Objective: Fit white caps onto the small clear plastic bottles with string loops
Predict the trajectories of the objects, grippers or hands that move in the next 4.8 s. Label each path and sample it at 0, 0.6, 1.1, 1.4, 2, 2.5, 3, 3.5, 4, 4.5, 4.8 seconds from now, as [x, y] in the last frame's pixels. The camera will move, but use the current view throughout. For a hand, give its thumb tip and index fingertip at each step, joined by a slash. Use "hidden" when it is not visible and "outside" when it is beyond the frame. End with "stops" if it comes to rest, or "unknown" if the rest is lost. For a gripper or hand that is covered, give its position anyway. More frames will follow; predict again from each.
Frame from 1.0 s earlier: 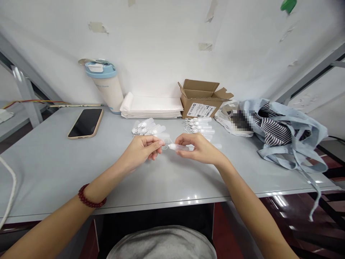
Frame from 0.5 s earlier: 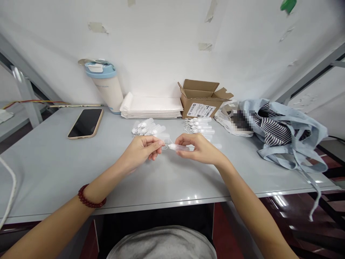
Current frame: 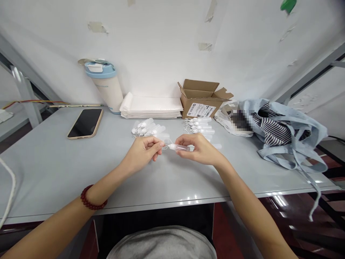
small clear bottle with white cap and string loop: [178, 147] [177, 147] [177, 147] [176, 146] [176, 145] [171, 142] [170, 143] [171, 141] [171, 141] [172, 143] [163, 131]
left hand: [167, 143]/[162, 152] [165, 145]/[164, 150] [165, 145]/[164, 151] [166, 145]/[164, 150] [164, 142]/[160, 151] [161, 141]/[159, 149] [161, 142]/[158, 151] [157, 133]/[159, 143] [162, 140]/[158, 151] [163, 142]/[160, 152] [152, 132]/[151, 142]
right hand: [179, 152]/[177, 150] [176, 151]/[175, 149] [173, 151]/[173, 149] [172, 151]/[172, 148] [170, 150]/[172, 145] [171, 146]/[170, 144] [169, 147]/[169, 143] [171, 144]/[169, 140] [171, 146]/[169, 141] [171, 148]/[170, 143] [182, 142]/[182, 138]

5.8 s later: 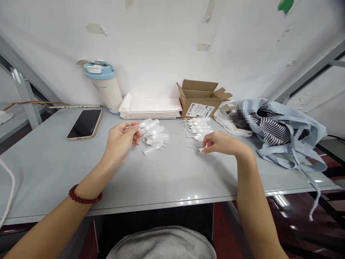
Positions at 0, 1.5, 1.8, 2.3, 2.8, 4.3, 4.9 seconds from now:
small clear bottle with white cap and string loop: [209, 152] [195, 154] [185, 162] [184, 164] [181, 167] [176, 151] [176, 149]
left hand: [139, 128]/[140, 125] [149, 130]/[150, 132] [168, 146]/[170, 141] [172, 154]/[173, 157] [170, 150]/[170, 153] [167, 145]/[170, 147] [164, 143]/[164, 147]
right hand: [202, 152]/[205, 150] [190, 147]/[190, 150] [182, 155]/[181, 158] [178, 160]/[176, 163] [175, 165]/[174, 161] [173, 154]/[170, 156] [175, 148]/[169, 150]

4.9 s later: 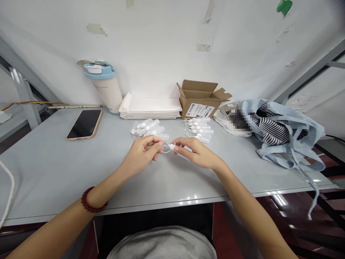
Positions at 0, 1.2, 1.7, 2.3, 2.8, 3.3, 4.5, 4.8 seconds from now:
small clear bottle with white cap and string loop: [177, 149] [176, 148] [173, 147] [173, 146] [173, 149] [163, 129] [151, 125] [148, 123]
left hand: [164, 143]/[165, 147] [166, 145]/[164, 152] [164, 146]/[164, 151] [165, 143]/[162, 150] [166, 147]/[163, 154] [149, 130]/[150, 135] [144, 127]/[143, 126] [141, 128]/[141, 124]
right hand: [175, 148]/[170, 150] [174, 146]/[169, 149] [172, 147]/[166, 149] [171, 146]/[167, 145] [170, 149]/[166, 149] [174, 155]/[173, 139] [180, 151]/[176, 149] [177, 146]/[171, 143]

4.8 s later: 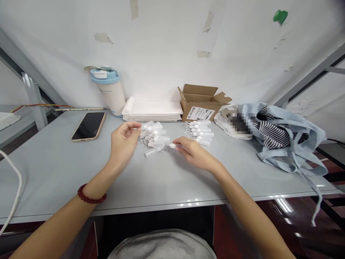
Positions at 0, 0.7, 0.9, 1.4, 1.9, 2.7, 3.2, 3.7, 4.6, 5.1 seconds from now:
small clear bottle with white cap and string loop: [177, 146] [179, 141] [179, 142] [180, 142] [178, 146] [178, 148] [178, 152] stops
left hand: [143, 130]/[143, 127] [163, 141]/[164, 133] [160, 139]/[162, 136] [163, 141]/[162, 142] [166, 146]/[166, 147] [166, 148]/[167, 150] [166, 155]/[168, 157] [167, 158]/[169, 161] [168, 152]/[169, 156] [169, 155]/[169, 159]
right hand: [178, 148]/[172, 146] [180, 141]/[172, 141] [180, 140]/[173, 143] [180, 139]/[174, 144] [177, 142]/[173, 147] [177, 145]/[174, 151] [176, 149]/[176, 155] [175, 152]/[174, 158] [175, 146]/[175, 154] [175, 149]/[175, 156]

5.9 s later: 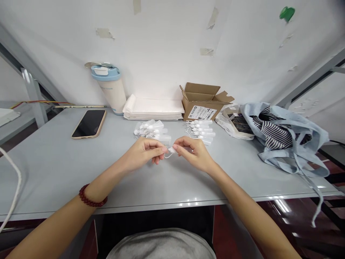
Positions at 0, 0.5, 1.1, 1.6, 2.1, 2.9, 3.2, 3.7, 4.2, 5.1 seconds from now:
small clear bottle with white cap and string loop: [176, 150] [174, 148] [156, 137] [153, 143] [154, 144] [156, 146] hidden hidden hidden hidden
small clear bottle with white cap and string loop: hidden [204, 142] [204, 141] [203, 140] [204, 140] [187, 143] [185, 147] [185, 148] stops
left hand: [168, 149]/[165, 157] [166, 147]/[163, 157] [148, 134]/[143, 142] [146, 137]/[142, 144] [144, 131]/[142, 138] [156, 138]/[152, 145] [165, 147]/[165, 144] [166, 152]/[167, 156] [171, 150]/[170, 155] [171, 149]/[168, 159]
right hand: [174, 146]/[174, 150] [174, 146]/[172, 151] [187, 137]/[186, 137] [198, 141]/[196, 138] [204, 141]/[200, 138] [188, 146]/[186, 141] [185, 147]/[182, 141] [183, 143]/[180, 141] [182, 142]/[179, 142] [181, 144]/[178, 143]

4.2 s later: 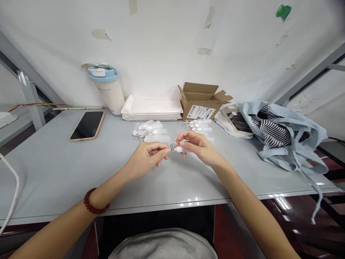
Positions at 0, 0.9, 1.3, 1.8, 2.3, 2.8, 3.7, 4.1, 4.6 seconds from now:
small clear bottle with white cap and string loop: [184, 150] [183, 150] [180, 152] [179, 154] [178, 154] [179, 151] [181, 150] [176, 149] [155, 144]
left hand: [170, 150]/[170, 155] [170, 150]/[167, 159] [169, 151]/[167, 160] [169, 153]/[166, 163] [171, 153]/[168, 163] [170, 149]/[169, 157] [164, 146]/[163, 151] [166, 148]/[164, 153] [151, 137]/[147, 145]
right hand: [181, 143]/[178, 142] [180, 144]/[177, 143] [175, 145]/[174, 147] [172, 147]/[173, 149] [172, 147]/[173, 148] [173, 144]/[175, 145] [174, 144]/[176, 144] [175, 141]/[176, 143] [188, 140]/[178, 137]

